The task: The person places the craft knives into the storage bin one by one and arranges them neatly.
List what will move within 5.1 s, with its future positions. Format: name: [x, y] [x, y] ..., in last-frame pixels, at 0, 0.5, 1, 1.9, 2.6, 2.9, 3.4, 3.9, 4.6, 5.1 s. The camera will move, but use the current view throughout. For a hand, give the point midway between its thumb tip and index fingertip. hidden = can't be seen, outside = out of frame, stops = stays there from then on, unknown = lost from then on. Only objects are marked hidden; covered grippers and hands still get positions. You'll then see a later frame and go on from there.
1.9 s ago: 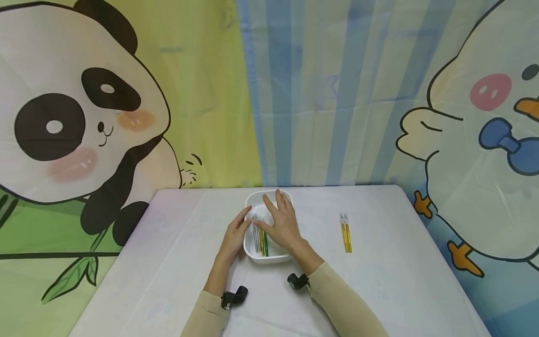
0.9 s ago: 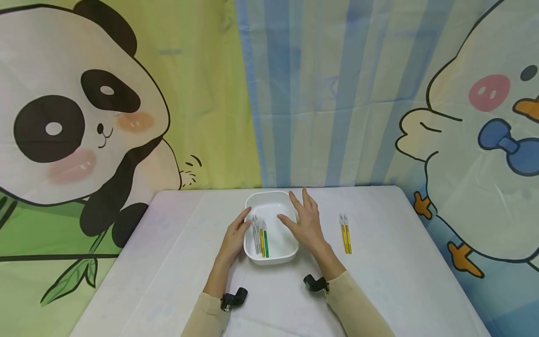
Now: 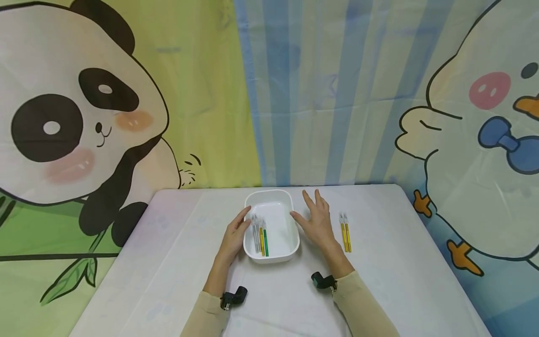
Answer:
right hand: [296, 202] [306, 201] [318, 200] [328, 205] [330, 208] [331, 209] [330, 213] [330, 215] stops

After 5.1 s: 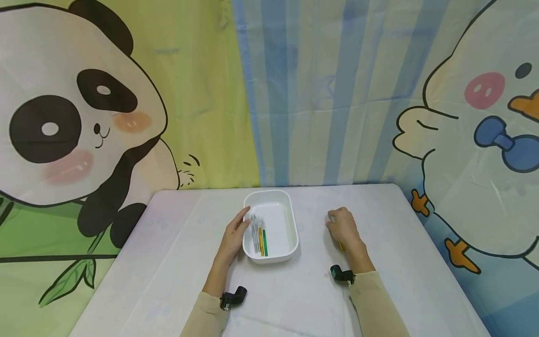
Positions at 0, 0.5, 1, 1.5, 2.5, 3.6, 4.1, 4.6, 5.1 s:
yellow craft knife: [336, 231] [332, 230] [332, 230] [329, 228] [324, 214] [297, 214] [292, 217] [284, 220] [275, 222]
right hand: [327, 218] [327, 216] [327, 215] [325, 213] [320, 203] [292, 204] [287, 206] [279, 209] [269, 211]

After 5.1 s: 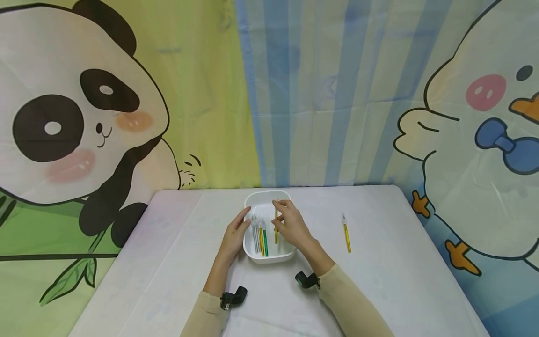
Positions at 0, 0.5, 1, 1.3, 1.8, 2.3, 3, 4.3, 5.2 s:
yellow craft knife: [276, 223] [268, 224] [269, 229] [269, 232] [270, 236] stops
right hand: [270, 212] [263, 214] [261, 222] [262, 225] [262, 230] [262, 230] [259, 223] [294, 203] [315, 202]

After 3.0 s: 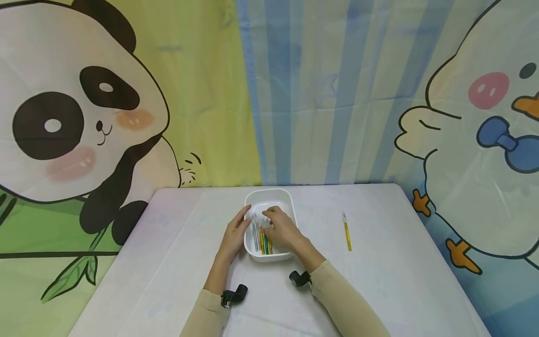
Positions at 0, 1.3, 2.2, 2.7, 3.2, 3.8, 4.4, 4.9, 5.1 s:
right hand: [260, 222] [295, 202] [315, 201] [321, 202] [325, 205] [329, 207] [336, 209] [337, 215] [336, 218]

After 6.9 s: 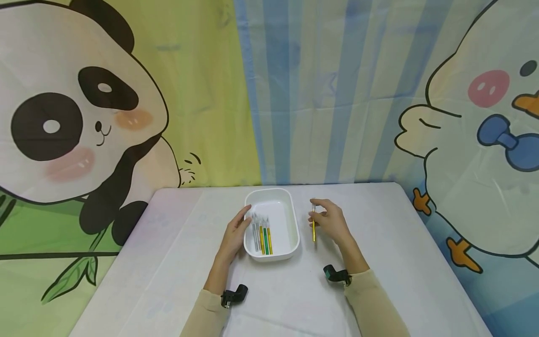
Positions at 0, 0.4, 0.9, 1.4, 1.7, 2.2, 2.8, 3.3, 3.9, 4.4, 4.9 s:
yellow craft knife: [313, 222] [302, 221] [296, 219] [290, 222] [285, 223] [278, 224] [274, 225] [272, 228] [272, 232] stops
right hand: [308, 208] [296, 208] [290, 207] [283, 211] [278, 211] [271, 212] [267, 213] [265, 217] [264, 222] [265, 225] [263, 229]

